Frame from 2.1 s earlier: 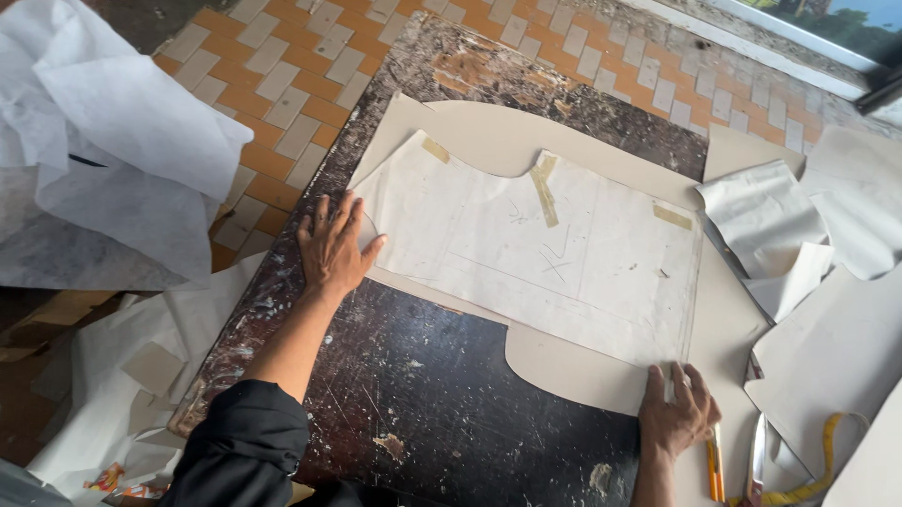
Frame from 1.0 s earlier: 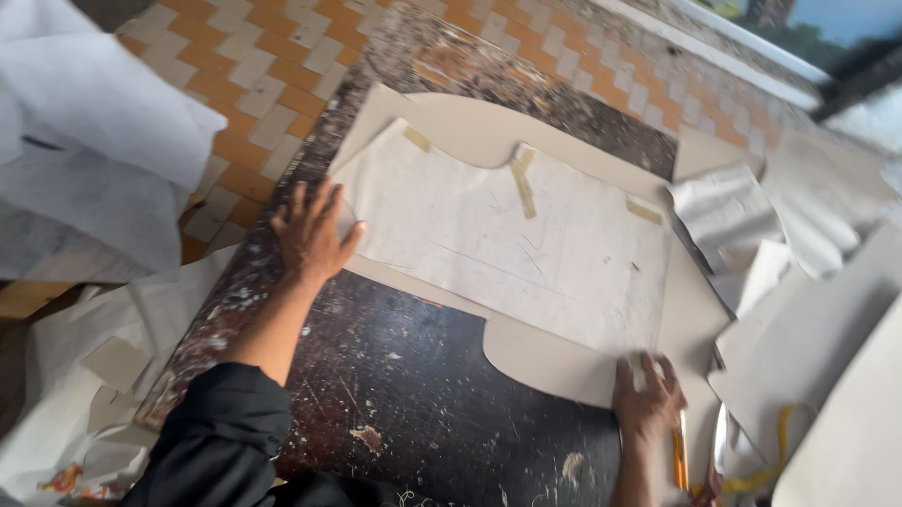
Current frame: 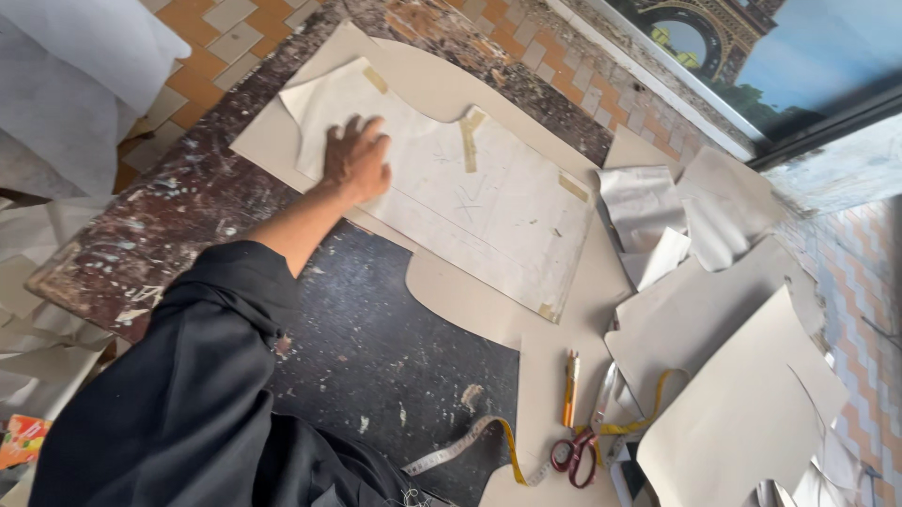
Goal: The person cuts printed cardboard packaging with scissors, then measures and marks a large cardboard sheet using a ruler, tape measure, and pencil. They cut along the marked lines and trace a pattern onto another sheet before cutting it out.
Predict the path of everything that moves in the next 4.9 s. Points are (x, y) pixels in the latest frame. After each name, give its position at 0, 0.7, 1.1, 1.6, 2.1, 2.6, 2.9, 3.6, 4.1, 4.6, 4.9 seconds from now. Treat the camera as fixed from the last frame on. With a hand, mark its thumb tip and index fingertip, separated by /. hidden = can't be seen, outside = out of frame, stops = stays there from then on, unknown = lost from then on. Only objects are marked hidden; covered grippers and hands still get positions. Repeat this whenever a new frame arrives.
yellow-orange pencil: (571, 389) (571, 389) (583, 388) (606, 248) (605, 238) (589, 275) (570, 370) (621, 232) (559, 153) (514, 135) (513, 132)
crumpled glossy white paper: (644, 214) (644, 214) (644, 214) (644, 229) (659, 223) stops
left hand: (385, 170)/(383, 144) (547, 264)/(548, 240) (539, 276)/(567, 230) (538, 285)/(581, 221) (539, 287)/(584, 220) (536, 284)/(580, 221) (539, 286)/(587, 224) (486, 175)/(475, 154) (486, 180)/(480, 144) (485, 177)/(481, 145) (485, 177)/(490, 146)
right hand: (659, 440)/(663, 424) (628, 447)/(633, 437) (583, 398)/(598, 399) (610, 259)/(613, 249) (606, 245)/(609, 232) (600, 282)/(591, 292) (585, 376)/(578, 368) (638, 250)/(632, 236) (573, 142)/(557, 141) (509, 129)/(506, 124) (507, 128)/(503, 123)

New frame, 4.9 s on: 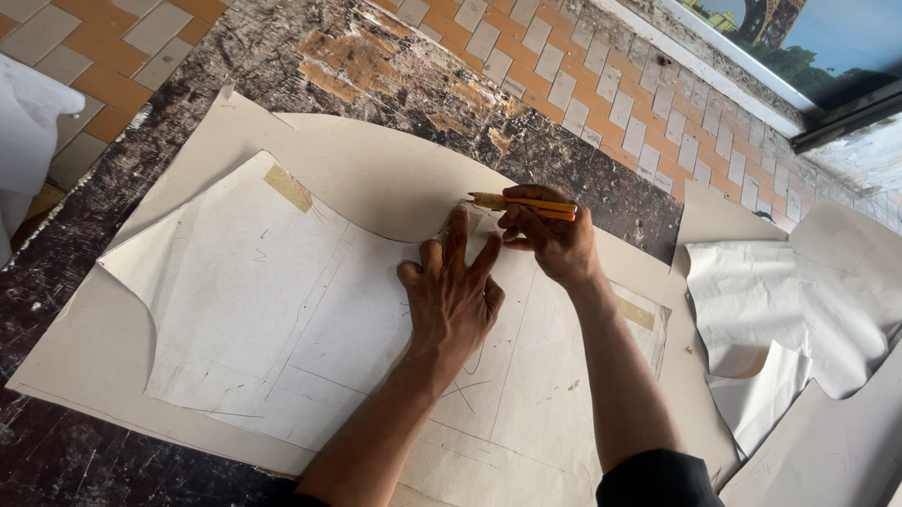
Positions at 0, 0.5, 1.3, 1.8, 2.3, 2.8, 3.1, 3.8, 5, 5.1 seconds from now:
yellow-orange pencil: (524, 206) (674, 297) outside outside outside outside (278, 425) (356, 467) (224, 295) (227, 288)
left hand: (486, 281)/(490, 233) (482, 288)/(487, 241) (471, 278)/(476, 234) (473, 285)/(477, 243) (485, 274)/(482, 232) (228, 339)/(271, 271) (222, 354)/(292, 290) (282, 303)/(337, 300) (371, 381)/(364, 317) (371, 381)/(365, 317)
right hand: (515, 210)/(509, 195) (666, 296)/(658, 285) outside outside outside outside (251, 432)/(263, 404) (333, 479)/(339, 451) (190, 288)/(196, 273) (193, 285)/(203, 271)

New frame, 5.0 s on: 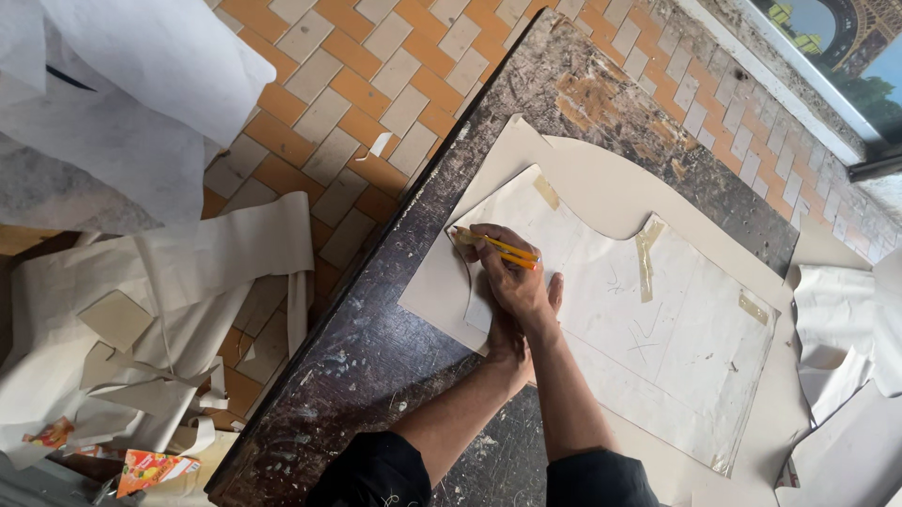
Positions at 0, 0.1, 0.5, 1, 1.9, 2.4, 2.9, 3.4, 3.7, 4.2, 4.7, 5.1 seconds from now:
yellow-orange pencil: (498, 248) (495, 243) (493, 240) (477, 260) (544, 267) (554, 211) (506, 222) (522, 206) (583, 164) (586, 191) (611, 238) (595, 206)
left hand: (551, 326)/(549, 278) (553, 326)/(551, 278) (554, 324)/(549, 279) (558, 328)/(553, 281) (557, 324)/(538, 273) (523, 325)/(531, 283) (514, 323)/(526, 288) (506, 329)/(528, 282) (505, 329)/(529, 281) (504, 323)/(524, 280) (510, 325)/(533, 279) (510, 321)/(534, 278)
right hand: (479, 240)/(472, 229) (477, 237)/(471, 227) (474, 238)/(468, 225) (466, 271)/(464, 250) (533, 256)/(524, 243) (532, 212)/(530, 201) (488, 238)/(480, 223) (507, 222)/(500, 207) (564, 176)/(560, 165) (567, 189)/(567, 177) (593, 237)/(590, 227) (575, 207)/(577, 192)

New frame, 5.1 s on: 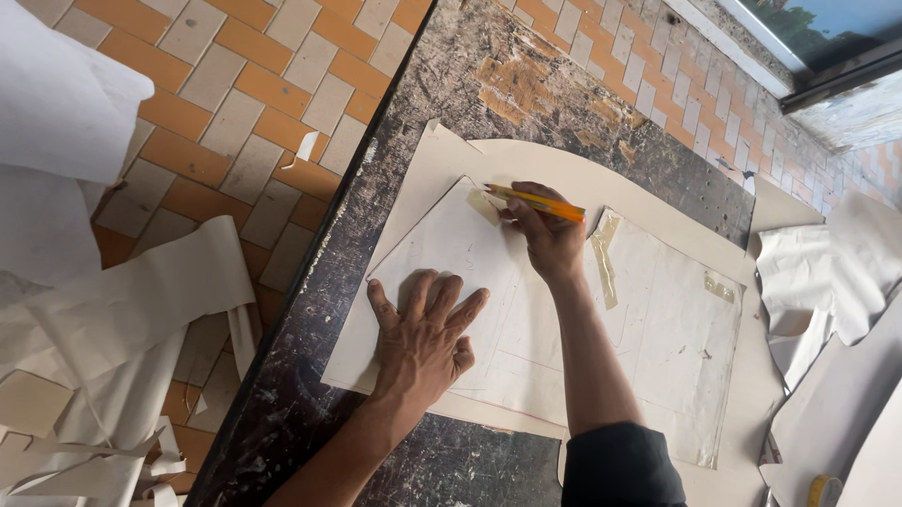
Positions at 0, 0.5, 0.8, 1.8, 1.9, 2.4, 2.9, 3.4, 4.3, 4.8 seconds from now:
white paper pattern with tape patches: (557, 321) (557, 321) (557, 321) (557, 321) (557, 321) (566, 405) outside outside outside outside
yellow-orange pencil: (537, 201) (563, 228) (606, 248) (646, 216) (652, 221) outside (667, 489) outside outside outside
left hand: (459, 344)/(480, 291) (458, 340)/(480, 285) (459, 338)/(478, 289) (465, 339)/(481, 284) (464, 337)/(478, 283) (449, 389)/(450, 332) outside/(338, 457) (343, 499)/(328, 461) outside outside
right hand: (516, 204)/(516, 186) (541, 231)/(540, 218) (583, 247)/(582, 236) (624, 209)/(628, 199) (636, 219)/(640, 208) outside/(664, 490) (652, 494)/(643, 505) outside outside outside

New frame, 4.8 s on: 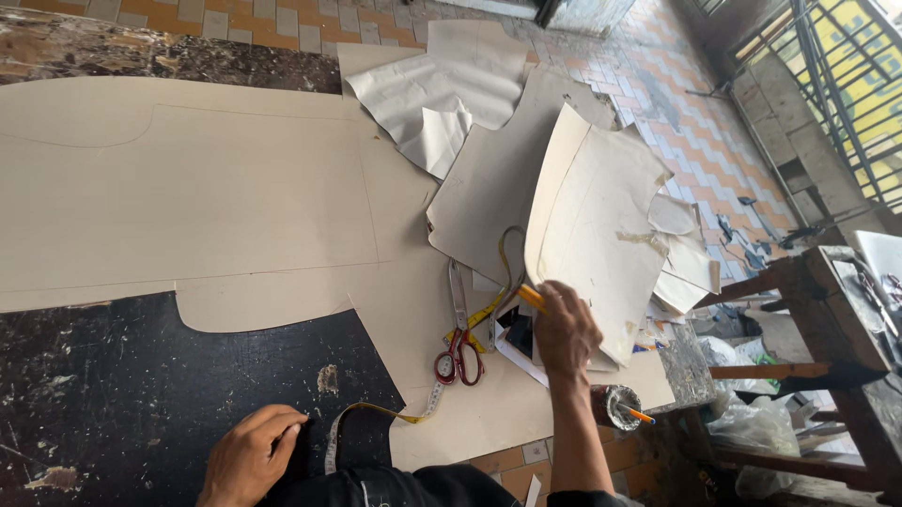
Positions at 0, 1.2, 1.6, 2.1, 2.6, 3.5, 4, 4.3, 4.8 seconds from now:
white paper pattern with tape patches: (599, 232) (554, 249) stops
yellow-orange pencil: (534, 299) (446, 438) (460, 355) (422, 282) (433, 244) (443, 249) (427, 249) stops
Solero printed cardboard pattern: (555, 176) (402, 279) (415, 284) (283, 266) (188, 231) (240, 236) (209, 238) (188, 239) (169, 235)
left hand: (296, 426)/(303, 418) (367, 442)/(374, 463) (273, 449)/(279, 448) (105, 377)/(116, 371) outside (6, 331)/outside outside outside outside
right hand: (545, 291)/(540, 284) (415, 438)/(416, 430) (432, 353)/(441, 359) (388, 279)/(388, 274) (407, 262)/(422, 253) (410, 261)/(424, 254) (402, 268)/(414, 261) (397, 265)/(411, 259) (395, 260)/(411, 254)

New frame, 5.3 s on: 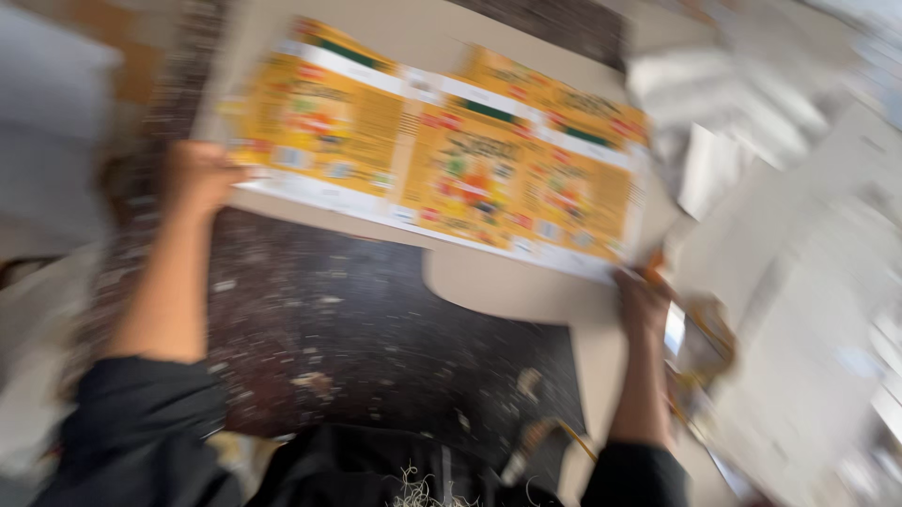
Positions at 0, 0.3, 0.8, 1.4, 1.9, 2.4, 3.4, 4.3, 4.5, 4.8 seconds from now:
yellow-orange pencil: (654, 263) (657, 268) (650, 265) (649, 268) (652, 265) (507, 236) (380, 224) (641, 288) (684, 301) (447, 238)
Solero printed cardboard pattern: (444, 155) (469, 171) (461, 166) (457, 167) (453, 154) (441, 156) (449, 170) (425, 183) (438, 171) (461, 165)
left hand: (252, 179)/(233, 180) (262, 176)/(240, 176) (257, 174)/(237, 171) (249, 157)/(246, 148) (364, 205)/(312, 122) (361, 208)/(311, 128) (363, 219)/(318, 128) (352, 227)/(304, 141) (355, 216)/(308, 130) (316, 205)/(318, 135)
right hand: (619, 272)/(626, 269) (617, 267)/(631, 265) (610, 265)/(624, 264) (610, 270)/(624, 270) (619, 272)/(633, 269) (523, 223)/(490, 231) (357, 232)/(358, 217) (616, 296)/(619, 282) (647, 292)/(654, 279) (424, 244)/(424, 232)

